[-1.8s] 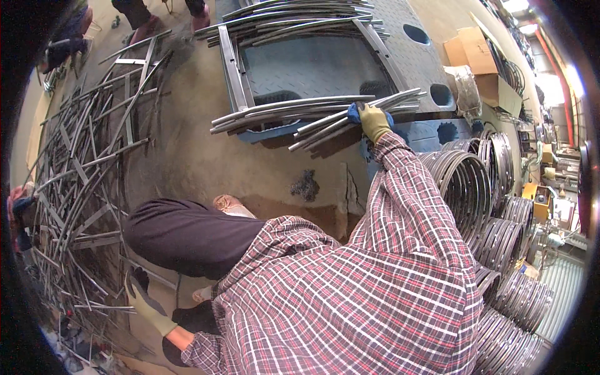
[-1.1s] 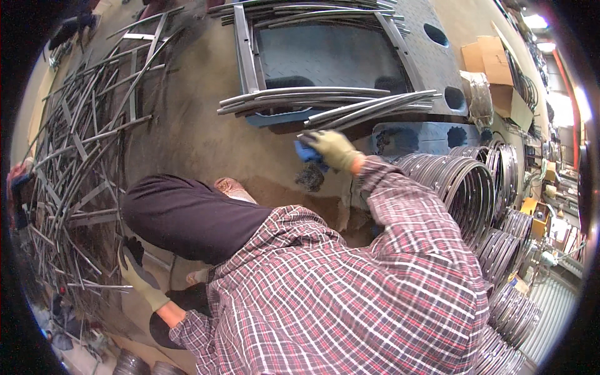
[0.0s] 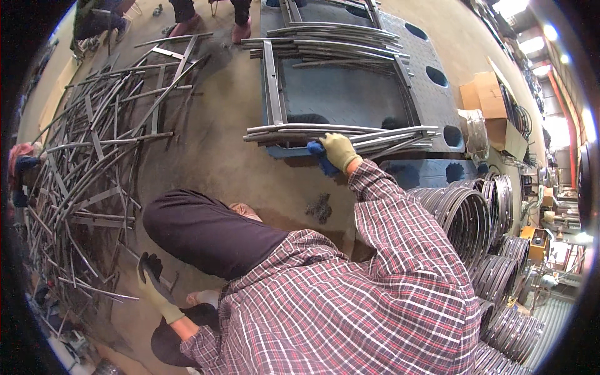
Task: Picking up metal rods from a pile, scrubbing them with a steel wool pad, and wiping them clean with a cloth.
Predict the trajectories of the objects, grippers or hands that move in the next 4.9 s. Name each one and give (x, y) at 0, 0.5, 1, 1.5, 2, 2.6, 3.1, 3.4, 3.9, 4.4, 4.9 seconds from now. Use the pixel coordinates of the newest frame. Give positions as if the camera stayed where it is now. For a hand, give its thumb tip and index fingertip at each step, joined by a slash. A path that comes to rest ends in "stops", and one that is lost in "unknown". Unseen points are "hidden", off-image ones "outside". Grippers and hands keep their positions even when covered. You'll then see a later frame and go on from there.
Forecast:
blue cloth: (322, 157) (322, 153) (182, 170) (166, 271) (167, 259) (178, 260) (176, 263) (177, 262) (169, 264) (134, 220) (121, 173)
H-shaped metal tube frame: (141, 261) (141, 261) (141, 261) (141, 261) (141, 261) (142, 266) (144, 269) (143, 265) (139, 276) (125, 303) (112, 257)
left hand: (142, 266)/(143, 255) (148, 274)/(146, 262) (162, 300)/(152, 291) (182, 287)/(179, 282) (179, 279)/(164, 282) (185, 286)/(176, 281) (180, 283)/(172, 289) (175, 281)/(169, 286) (164, 298)/(159, 302) (118, 333)/(119, 326) (98, 325)/(114, 308)
right hand: (324, 145)/(321, 142) (326, 142)/(321, 137) (179, 163)/(164, 156) (159, 262)/(152, 268) (165, 253)/(159, 256) (175, 253)/(169, 254) (175, 257)/(167, 257) (176, 257)/(170, 257) (166, 256)/(159, 258) (127, 203)/(117, 203) (109, 152)/(110, 157)

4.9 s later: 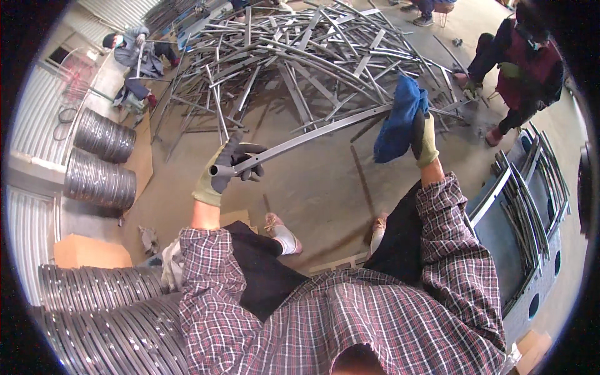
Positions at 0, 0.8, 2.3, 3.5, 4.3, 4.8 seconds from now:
blue cloth: (400, 120) (384, 120) (352, 145) (348, 141) (354, 128) (352, 122)
H-shaped metal tube frame: (314, 133) (314, 129) (289, 117) (282, 122) (281, 116) (276, 118)
left hand: (234, 133)/(262, 150) (222, 148)/(245, 135) (206, 120)/(189, 107) (206, 133)/(190, 123) (198, 136)/(189, 130) (198, 139)/(195, 136)
right hand: (416, 103)/(406, 101) (390, 102)/(391, 98) (357, 130)/(353, 129) (354, 126)/(354, 128) (362, 115)/(361, 112) (360, 108)/(359, 106)

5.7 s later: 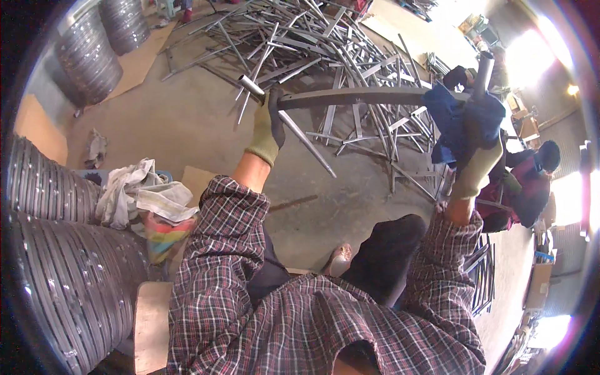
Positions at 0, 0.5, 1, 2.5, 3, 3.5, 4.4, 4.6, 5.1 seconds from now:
blue cloth: (457, 122) (437, 135) (386, 173) (381, 175) (380, 176) (380, 176) (394, 169) (401, 178) (389, 175)
H-shaped metal tube frame: (356, 96) (343, 100) (336, 121) (349, 123) (350, 123) (350, 124) (352, 117) (359, 132) (344, 131)
left hand: (270, 89)/(276, 88) (264, 88)/(268, 84) (273, 82)/(267, 71) (304, 90)/(293, 65) (307, 86)/(292, 64) (304, 88)/(297, 66) (293, 75)/(286, 63) (305, 90)/(306, 84) (286, 96)/(289, 88)
right hand: (472, 117)/(471, 112) (455, 132)/(451, 127) (400, 164)/(401, 157) (398, 166)/(398, 162) (398, 165)/(398, 161) (394, 168)/(397, 162) (409, 164)/(407, 161) (415, 172)/(413, 169) (401, 167)/(399, 166)

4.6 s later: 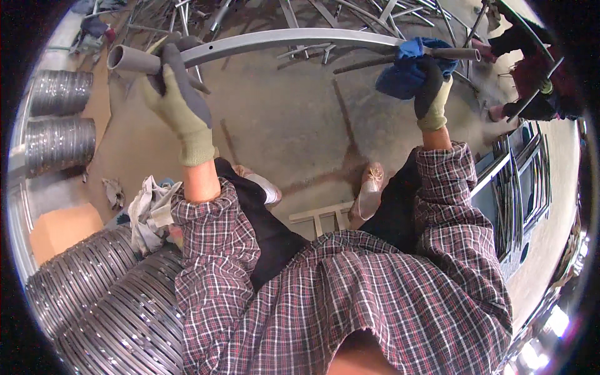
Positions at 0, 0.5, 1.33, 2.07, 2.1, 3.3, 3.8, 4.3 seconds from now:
blue cloth: (407, 70) (389, 71) (393, 72) (395, 76) (391, 78) (386, 79) (376, 81) (364, 83)
H-shaped metal tube frame: (298, 37) (284, 45) (307, 44) (301, 38) (297, 40) (299, 44) (290, 61) (272, 75)
left hand: (175, 49)/(176, 40) (179, 61)/(178, 51) (194, 51)/(189, 41) (183, 48)/(179, 44) (185, 51)/(182, 47) (180, 53)/(178, 44) (183, 75)/(185, 67) (181, 97)/(181, 92)
right hand: (424, 57)/(420, 53) (402, 55)/(398, 54) (408, 55)/(408, 54) (400, 54)/(395, 50) (398, 53)/(394, 49) (398, 57)/(398, 52) (390, 58)/(388, 54) (372, 58)/(367, 53)

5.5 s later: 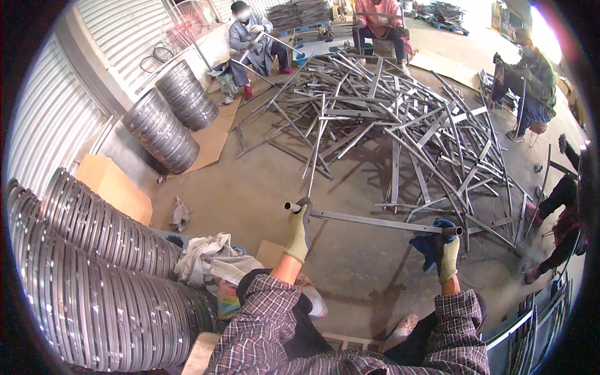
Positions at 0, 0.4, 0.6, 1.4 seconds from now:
blue cloth: (429, 246) (434, 251) (437, 243) (438, 220)
H-shaped metal tube frame: (377, 222) (382, 224) (383, 218) (372, 206)
right hand: (439, 230)/(439, 223) (446, 229)/(440, 227) (444, 229)/(443, 222) (456, 199)/(461, 181)

